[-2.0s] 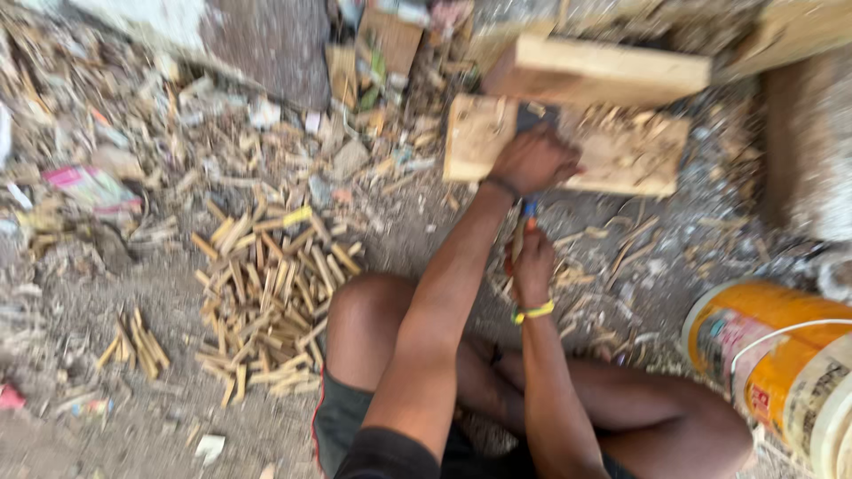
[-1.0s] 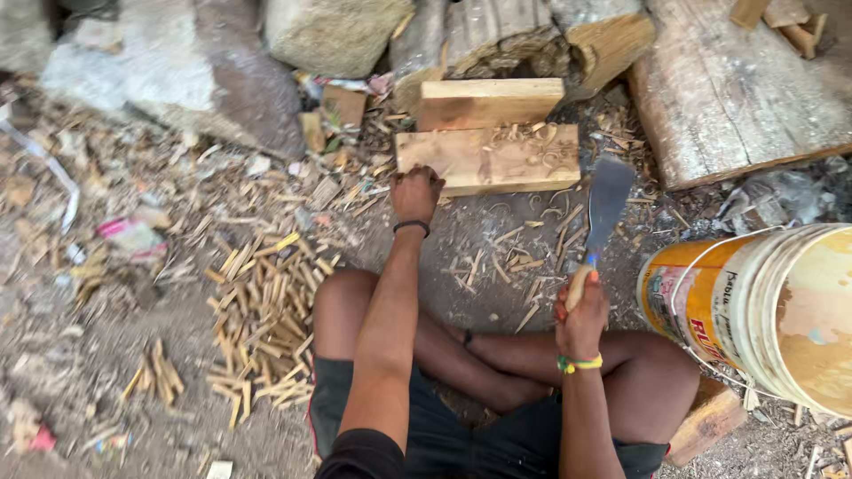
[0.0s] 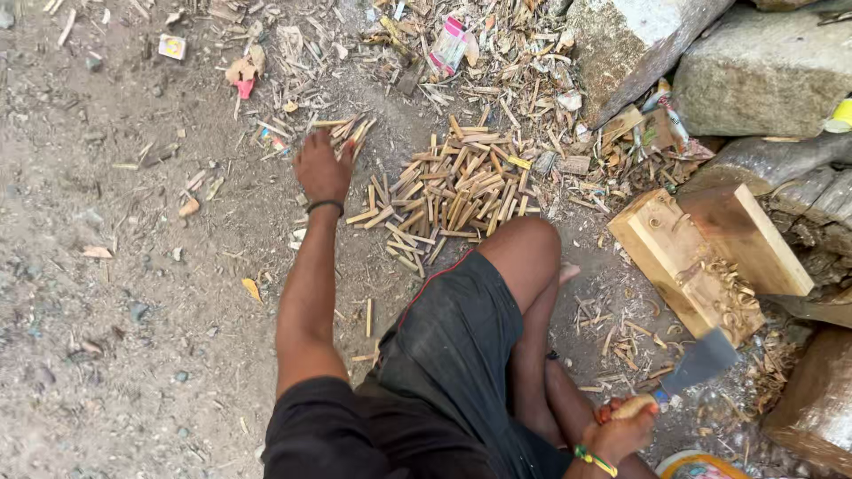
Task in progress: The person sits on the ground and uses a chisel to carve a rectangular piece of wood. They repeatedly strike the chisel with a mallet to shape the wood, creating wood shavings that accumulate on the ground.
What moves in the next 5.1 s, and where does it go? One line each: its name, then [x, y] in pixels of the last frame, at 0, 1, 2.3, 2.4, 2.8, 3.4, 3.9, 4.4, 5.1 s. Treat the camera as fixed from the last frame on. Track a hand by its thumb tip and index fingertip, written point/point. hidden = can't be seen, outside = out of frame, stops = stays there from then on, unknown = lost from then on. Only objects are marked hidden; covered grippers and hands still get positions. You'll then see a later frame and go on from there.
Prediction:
wide-blade chisel with wooden handle: [672, 383] [662, 400] [644, 402] [645, 406] [653, 405] [647, 379] [688, 326] [658, 290] [658, 269]
short wooden stick: [329, 124] [350, 99] stops
short wooden stick: hidden [375, 207] [492, 190] [535, 207] [698, 273] [708, 234] [729, 236] stops
left hand: [353, 143]/[330, 131] [366, 200]/[367, 196] [484, 202]/[480, 196] [529, 219]/[523, 208] [685, 287]/[676, 271] [700, 249]/[686, 236] [724, 296]/[723, 275] [696, 322]/[679, 307] [690, 304]/[689, 297]
right hand: [660, 406]/[636, 399] [651, 422]/[625, 411] [631, 427]/[610, 418] [629, 429]/[611, 419] [637, 429]/[612, 417] [637, 402]/[614, 392] [670, 348]/[648, 342] [637, 319]/[615, 319] [639, 294]/[618, 294]

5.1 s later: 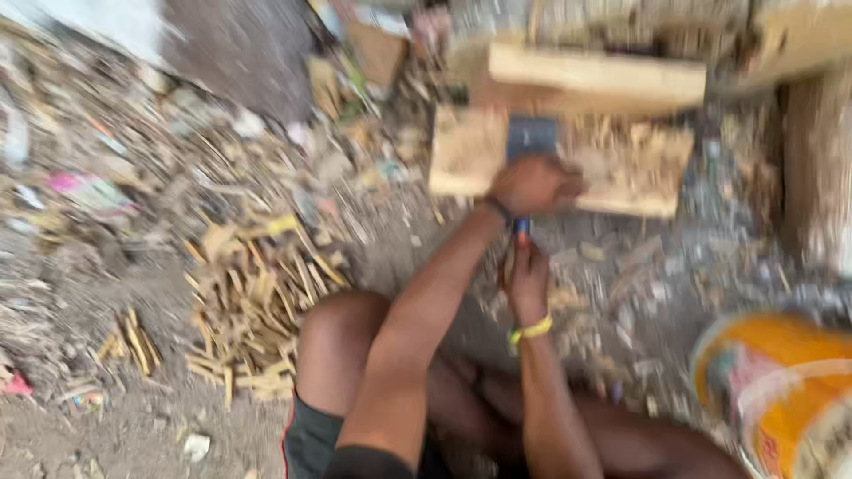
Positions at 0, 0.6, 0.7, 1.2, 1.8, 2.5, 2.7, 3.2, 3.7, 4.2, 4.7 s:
wide-blade chisel with wooden handle: [526, 200] [619, 243] [583, 258] [550, 263] [547, 252] [538, 240] [537, 229] [551, 195] [758, 359] outside outside
left hand: [584, 214]/[582, 201] [684, 270]/[665, 254] [647, 275]/[629, 260] [607, 274]/[578, 265] [604, 259]/[577, 254] [592, 241]/[572, 234] [588, 223]/[575, 220] [610, 191]/[584, 188] [540, 344]/[533, 329] [428, 445]/[423, 438] [448, 436]/[438, 423]
right hand: [527, 247]/[511, 259] [617, 280]/[584, 287] [595, 293]/[568, 306] [561, 300]/[541, 310] [557, 292]/[537, 305] [539, 279]/[522, 291] [540, 260]/[525, 273] [550, 236]/[531, 246] [725, 400]/[677, 388] outside outside

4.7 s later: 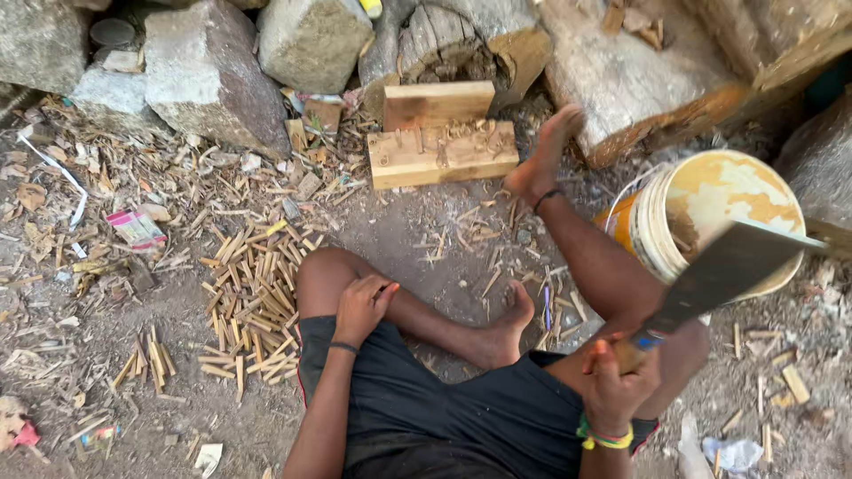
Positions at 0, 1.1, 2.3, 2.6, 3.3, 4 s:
wide-blade chisel with wooden handle: [672, 313] [547, 232] [519, 257] [485, 221] [485, 205] [470, 205]
short wooden stick: [421, 140] [421, 140] [421, 140] [410, 159] stops
left hand: [395, 289]/[388, 286] [429, 301]/[422, 299] [415, 199]/[405, 177] [421, 193]/[406, 160] [414, 183]/[405, 174] [411, 178]/[410, 166]
right hand: [600, 343]/[612, 341] [519, 282]/[523, 277] [509, 288]/[514, 293] [474, 250]/[479, 255] [480, 228]/[483, 237] [471, 232]/[472, 242]

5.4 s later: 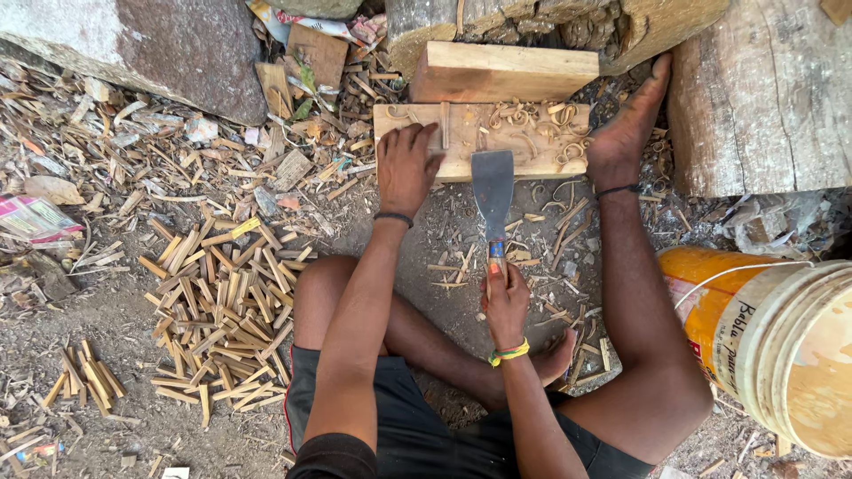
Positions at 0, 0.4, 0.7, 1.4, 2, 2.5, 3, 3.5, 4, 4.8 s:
wide-blade chisel with wooden handle: [495, 228] [473, 228] [474, 226] [470, 221] [465, 194] [480, 178] [498, 212] [483, 213] [478, 213] [470, 205]
left hand: [445, 157]/[433, 124] [517, 228]/[510, 203] [519, 223]/[493, 218] [512, 213]/[505, 203] [505, 193]/[486, 187] [525, 163]/[508, 164] [547, 208]/[534, 202] [527, 203]/[516, 198] [525, 217]/[524, 178] [514, 216]/[523, 165]
right hand: [496, 267]/[488, 273] [491, 260]/[474, 273] [491, 258]/[474, 270] [485, 255]/[470, 276] [476, 235]/[460, 249] [495, 211]/[473, 226] [512, 244]/[494, 258] [500, 244]/[486, 262] [495, 246]/[482, 263] [481, 241]/[466, 258]

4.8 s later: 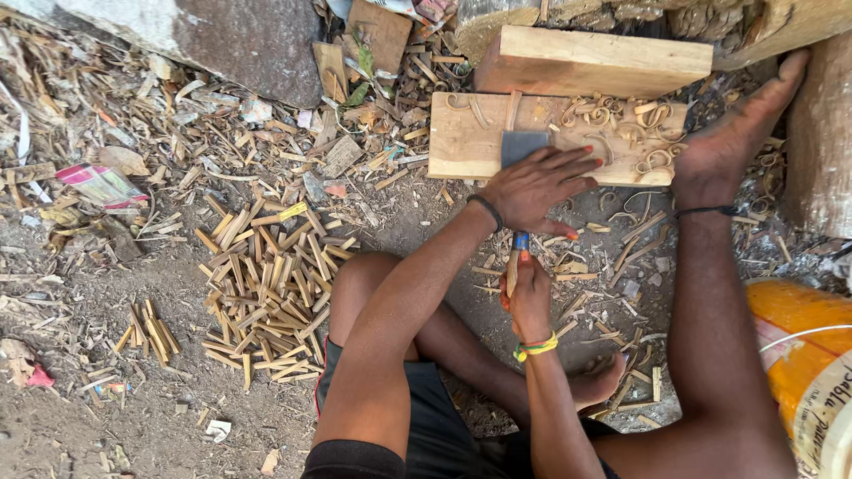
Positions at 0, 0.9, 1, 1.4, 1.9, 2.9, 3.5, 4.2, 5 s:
wide-blade chisel with wooden handle: [522, 217] [559, 200] [600, 203] [594, 223] [595, 228] [536, 246] [516, 238] [529, 193] [618, 259]
short wooden stick: [513, 110] [513, 110] [513, 110] [516, 116] [506, 126] [499, 121] [499, 121] [499, 121] [504, 129]
left hand: [570, 238]/[591, 182] [566, 219]/[572, 184] [535, 210]/[532, 171] [526, 177]/[516, 138] [519, 162]/[499, 139] [575, 265]/[581, 218] [565, 243]/[553, 224] [570, 172]/[586, 154] [507, 179]/[495, 145]
right hand: [528, 257]/[509, 272] [575, 229]/[548, 237] [602, 243]/[568, 250] [600, 264]/[573, 270] [600, 268]/[574, 272] [546, 278]/[527, 290] [534, 273]/[511, 286] [535, 231]/[514, 242] [620, 293]/[587, 293]

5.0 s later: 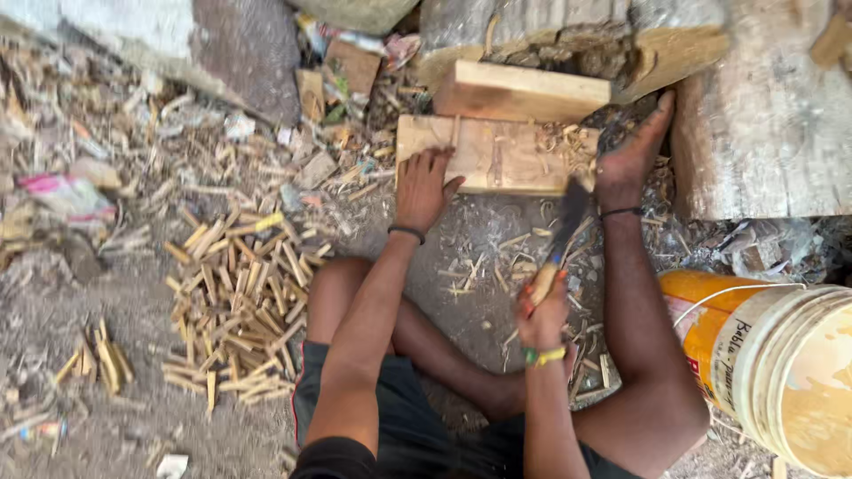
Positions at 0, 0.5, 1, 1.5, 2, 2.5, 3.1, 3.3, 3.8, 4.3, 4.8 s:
wide-blade chisel with wooden handle: [559, 245] [516, 229] [478, 231] [477, 234] [479, 224] [479, 201] [476, 191] [537, 201] [527, 226] [519, 225] [496, 238]
left hand: [461, 180]/[448, 151] [471, 174]/[450, 138] [519, 235]/[513, 217] [521, 232]/[503, 222] [518, 218]/[506, 212] [517, 195]/[500, 191] [507, 182]/[499, 176] [479, 189]/[473, 169] [465, 169]/[461, 145] [471, 172]/[466, 143] [520, 223]/[522, 177]
right hand: [566, 275]/[538, 278] [526, 268]/[508, 275] [494, 263]/[478, 279] [491, 262]/[474, 279] [491, 260]/[475, 275] [490, 232]/[473, 248] [498, 216]/[474, 230] [542, 234]/[515, 241] [534, 255]/[514, 268] [527, 256]/[510, 267] [508, 272]/[490, 285]

